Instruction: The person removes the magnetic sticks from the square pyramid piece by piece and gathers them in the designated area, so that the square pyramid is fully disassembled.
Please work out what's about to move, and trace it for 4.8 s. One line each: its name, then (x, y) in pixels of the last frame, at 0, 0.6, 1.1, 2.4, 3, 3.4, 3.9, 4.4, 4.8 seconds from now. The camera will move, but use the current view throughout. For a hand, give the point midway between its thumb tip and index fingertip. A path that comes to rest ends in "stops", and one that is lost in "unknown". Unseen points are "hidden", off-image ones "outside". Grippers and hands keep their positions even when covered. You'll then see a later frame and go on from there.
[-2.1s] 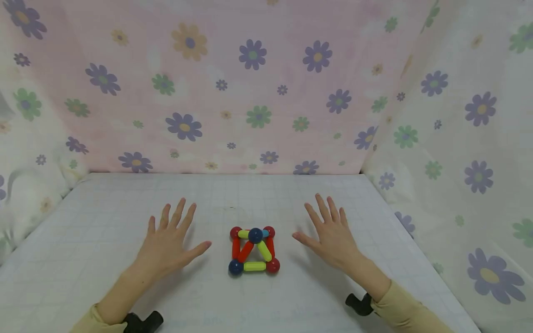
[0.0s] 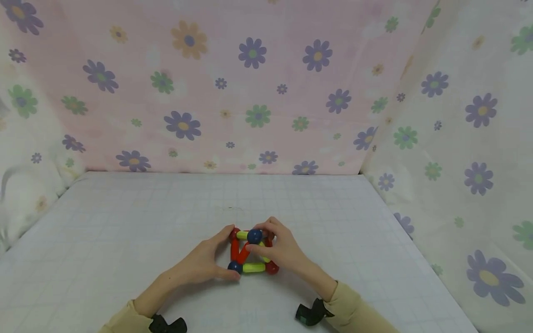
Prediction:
dark blue magnetic ball: (255, 237) (256, 237) (257, 237) (281, 234) (288, 233) (292, 233) (292, 234) stops
yellow-green magnetic stick: (264, 253) (264, 253) (264, 253) (276, 252) (280, 251) stops
right hand: (254, 242) (254, 242) (254, 242) (280, 237) (289, 235) (293, 235) stops

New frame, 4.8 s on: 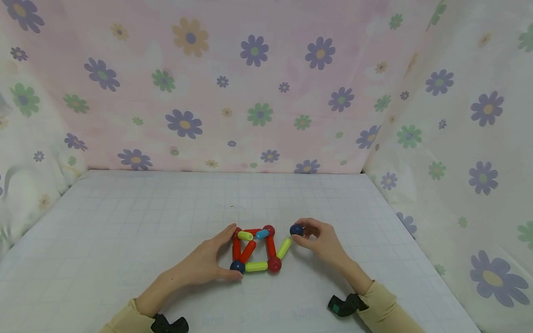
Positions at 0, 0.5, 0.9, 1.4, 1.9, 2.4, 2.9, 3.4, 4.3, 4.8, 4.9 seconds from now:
dark blue magnetic ball: (297, 231) (295, 220) (294, 212) (293, 207) (290, 198) (289, 194) stops
right hand: (299, 233) (297, 222) (296, 212) (297, 206) (295, 198) (295, 192) (295, 192) (295, 192) (295, 193) (301, 188) (302, 188)

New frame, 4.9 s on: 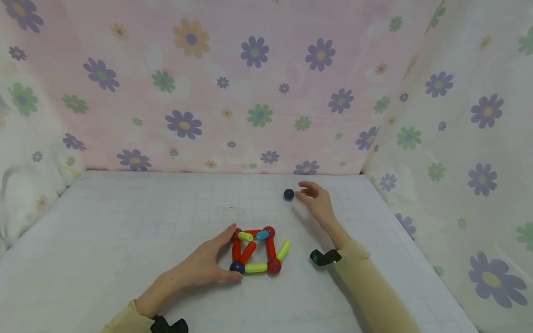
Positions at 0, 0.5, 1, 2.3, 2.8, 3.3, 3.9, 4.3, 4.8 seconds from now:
right hand: (302, 189) (299, 211) (292, 229) (285, 257) (287, 258) stops

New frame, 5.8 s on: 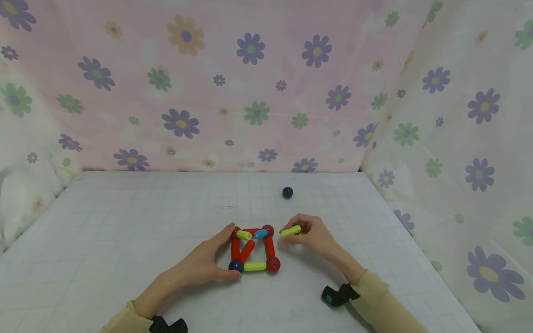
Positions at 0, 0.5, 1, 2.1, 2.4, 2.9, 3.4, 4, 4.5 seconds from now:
yellow-green magnetic stick: (291, 231) (294, 217) (296, 205) stops
right hand: (289, 234) (295, 218) (302, 205) (304, 205) (304, 205) (304, 205) (307, 192) (279, 222) (270, 232)

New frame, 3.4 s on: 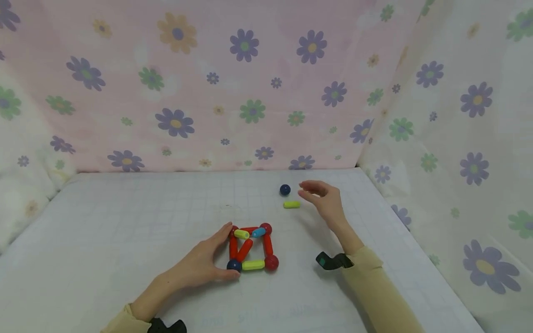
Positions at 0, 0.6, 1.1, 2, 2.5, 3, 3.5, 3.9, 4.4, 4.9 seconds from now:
light blue magnetic stick: (259, 232) (259, 232) (259, 232) (258, 233) (258, 232) (264, 230) (272, 227) (277, 226) (280, 225) (281, 226)
right hand: (304, 189) (276, 220) (268, 230) (265, 233) (265, 233) (266, 233) (272, 230) (277, 229) stops

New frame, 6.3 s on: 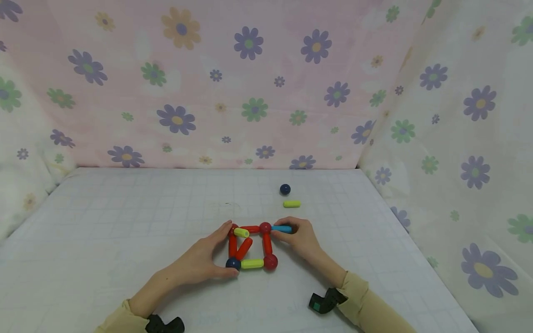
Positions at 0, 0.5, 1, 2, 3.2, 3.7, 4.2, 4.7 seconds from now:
light blue magnetic stick: (282, 228) (286, 223) (301, 206) (296, 208) (294, 210) (294, 210) (293, 211) hidden
right hand: (277, 230) (281, 225) (298, 204) (305, 206) (305, 210) (306, 210) (307, 205) (268, 208)

